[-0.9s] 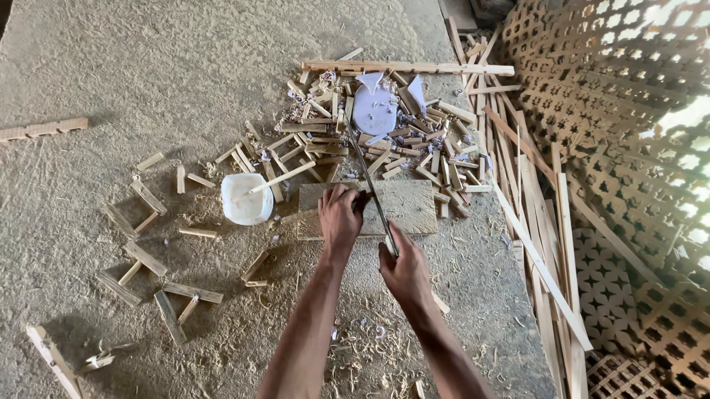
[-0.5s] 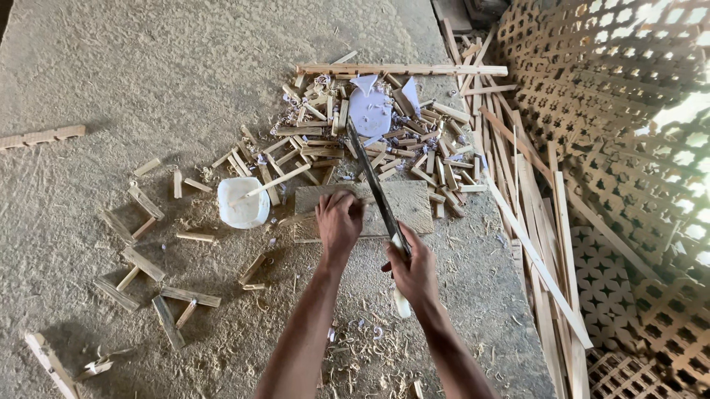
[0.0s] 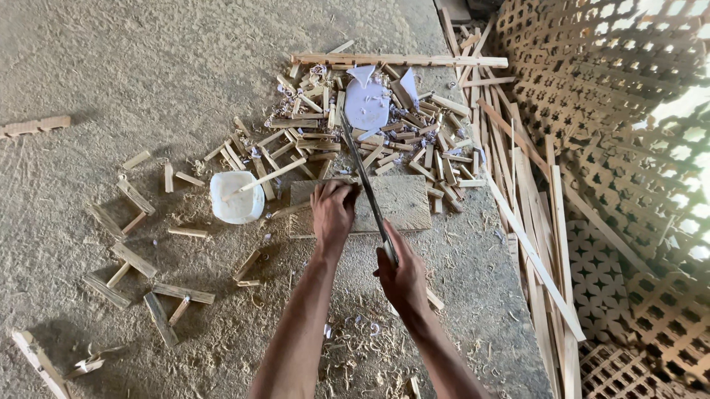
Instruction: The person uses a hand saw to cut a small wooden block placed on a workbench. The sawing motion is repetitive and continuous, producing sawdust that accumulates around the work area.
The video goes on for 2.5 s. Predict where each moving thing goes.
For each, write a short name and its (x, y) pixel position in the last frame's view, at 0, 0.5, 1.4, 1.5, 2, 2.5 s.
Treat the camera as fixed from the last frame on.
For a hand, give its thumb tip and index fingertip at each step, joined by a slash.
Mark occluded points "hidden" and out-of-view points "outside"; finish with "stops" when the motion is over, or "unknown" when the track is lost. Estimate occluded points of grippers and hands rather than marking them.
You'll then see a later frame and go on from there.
hand saw with white handle: (372, 199) (367, 190) (372, 202) (369, 200) (379, 228) (372, 201)
right hand: (376, 249)/(382, 220) (377, 245)/(382, 216) (385, 257)/(385, 226) (379, 247)/(377, 217) (395, 286)/(389, 254) (384, 261)/(380, 221)

